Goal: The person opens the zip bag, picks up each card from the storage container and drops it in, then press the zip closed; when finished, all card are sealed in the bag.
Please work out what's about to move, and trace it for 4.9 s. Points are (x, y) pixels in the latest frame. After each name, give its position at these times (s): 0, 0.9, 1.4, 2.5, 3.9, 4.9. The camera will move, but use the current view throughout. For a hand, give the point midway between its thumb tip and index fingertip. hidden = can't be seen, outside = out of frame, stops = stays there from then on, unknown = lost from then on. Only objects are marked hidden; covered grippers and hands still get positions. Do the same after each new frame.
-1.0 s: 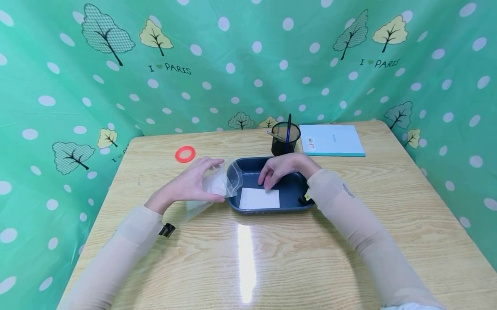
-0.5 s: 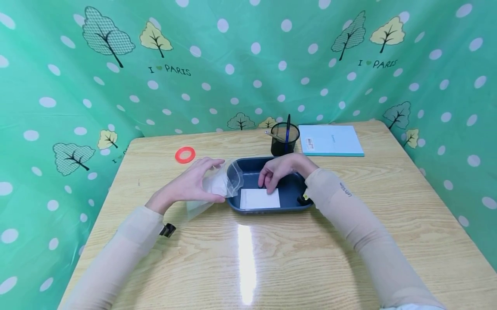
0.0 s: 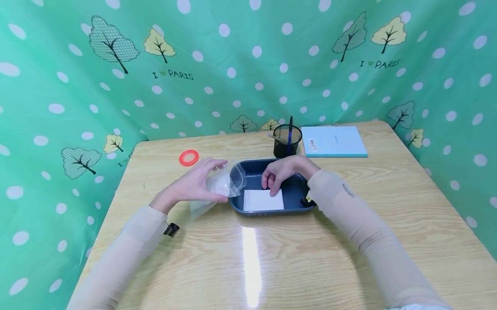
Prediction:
white card: (264, 200) (263, 200) (264, 199) (265, 185) (250, 173) (233, 177)
right hand: (266, 193) (267, 192) (268, 193) (269, 172) (257, 161) (240, 164)

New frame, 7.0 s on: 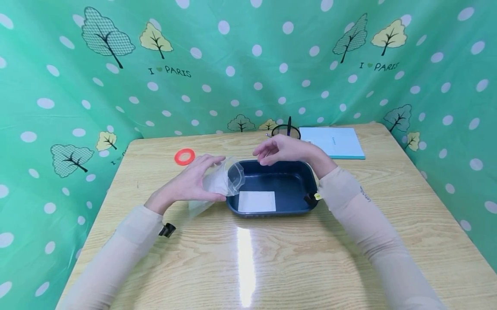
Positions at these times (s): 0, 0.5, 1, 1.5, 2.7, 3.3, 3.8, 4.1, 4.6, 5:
white card: (257, 201) (257, 201) (257, 201) (257, 201) (260, 202) (259, 201) (255, 200) (257, 189) (263, 185) (258, 171)
right hand: (255, 160) (259, 174) (260, 184) (260, 190) (264, 195) (262, 192) (260, 188) (260, 180) (266, 171) (264, 157)

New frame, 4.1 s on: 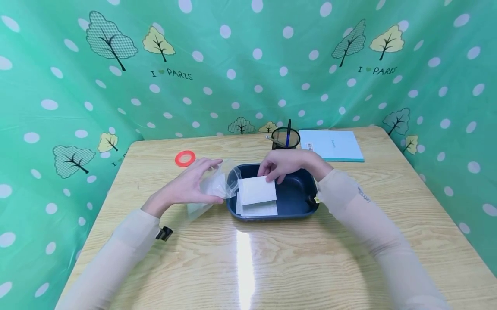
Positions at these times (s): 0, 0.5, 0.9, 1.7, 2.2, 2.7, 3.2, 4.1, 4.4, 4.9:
white card: (257, 190) (263, 186) (258, 172) (245, 174) (236, 178) (233, 178) (229, 179) (220, 184) hidden hidden
right hand: (260, 181) (266, 173) (264, 158) (250, 161) (240, 164) (236, 164) (234, 163) (250, 171) (251, 180) (256, 190)

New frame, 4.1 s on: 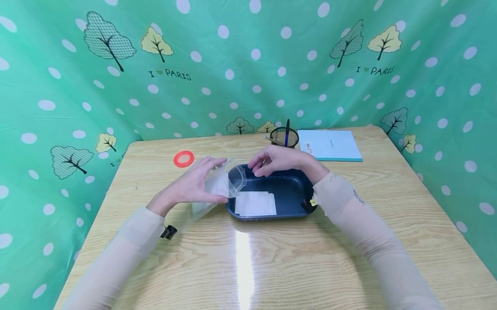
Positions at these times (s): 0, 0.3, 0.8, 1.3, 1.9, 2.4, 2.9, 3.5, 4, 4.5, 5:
white card: (256, 203) (256, 203) (256, 203) (256, 205) (254, 205) (253, 202) (257, 204) (256, 186) (258, 168) (262, 170) (244, 178)
right hand: (249, 171) (250, 180) (255, 190) (258, 197) (262, 199) (261, 198) (261, 196) (264, 180) (268, 160) (271, 159) (251, 166)

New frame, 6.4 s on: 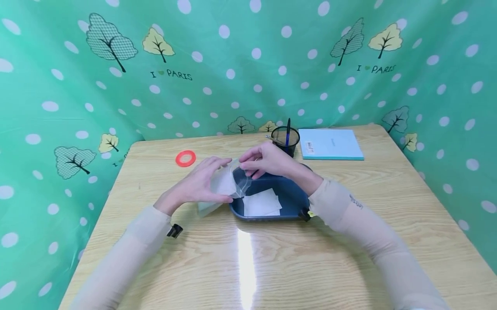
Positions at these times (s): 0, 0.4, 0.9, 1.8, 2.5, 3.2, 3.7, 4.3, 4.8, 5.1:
white card: (262, 203) (262, 203) (262, 203) (262, 203) (260, 206) (262, 204) (262, 202) (263, 197) (267, 197) (269, 184)
right hand: (238, 164) (240, 163) (247, 158) (254, 182) (258, 197) (261, 198) (263, 194) (263, 189) (273, 186) (278, 175)

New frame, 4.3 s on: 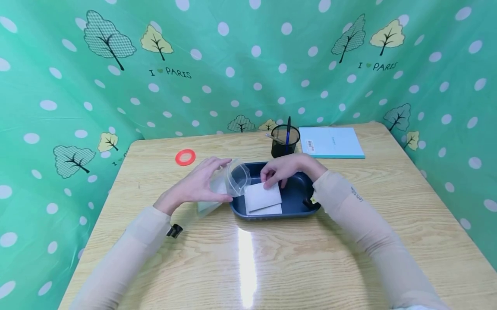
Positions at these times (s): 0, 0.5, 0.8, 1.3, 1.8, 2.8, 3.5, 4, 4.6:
white card: (262, 196) (267, 196) (269, 183) (262, 173) (255, 169) (236, 178) (224, 183) hidden hidden
right hand: (263, 188) (273, 185) (278, 174) (268, 158) (260, 153) (242, 165) (240, 164) (243, 162) (256, 166)

